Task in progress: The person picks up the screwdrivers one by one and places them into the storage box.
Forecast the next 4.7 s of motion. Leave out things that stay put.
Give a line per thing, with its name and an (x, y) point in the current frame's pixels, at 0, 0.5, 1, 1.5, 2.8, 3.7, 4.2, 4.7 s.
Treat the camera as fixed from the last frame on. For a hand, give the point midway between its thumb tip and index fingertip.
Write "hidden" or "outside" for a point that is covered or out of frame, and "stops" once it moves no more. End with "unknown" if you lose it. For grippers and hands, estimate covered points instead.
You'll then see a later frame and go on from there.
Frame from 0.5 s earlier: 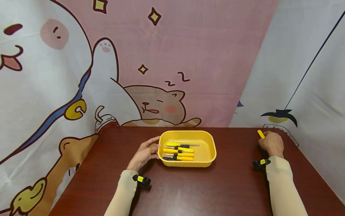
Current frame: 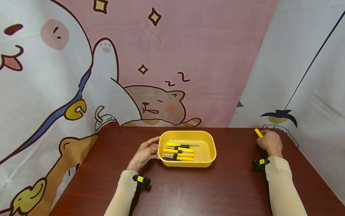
yellow-handled screwdriver: (260, 134) (257, 133) (252, 130) (247, 130) (230, 129) (221, 128) (215, 130) (209, 132)
right hand: (267, 137) (263, 135) (258, 133) (252, 132) (235, 130) (226, 130) (220, 132) (213, 134)

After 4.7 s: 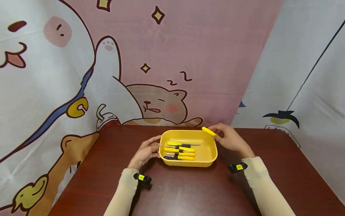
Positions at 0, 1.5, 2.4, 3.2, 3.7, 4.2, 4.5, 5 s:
yellow-handled screwdriver: (211, 132) (191, 132) (185, 140) (184, 140) stops
right hand: (215, 134) (197, 134) (193, 141) (190, 140) stops

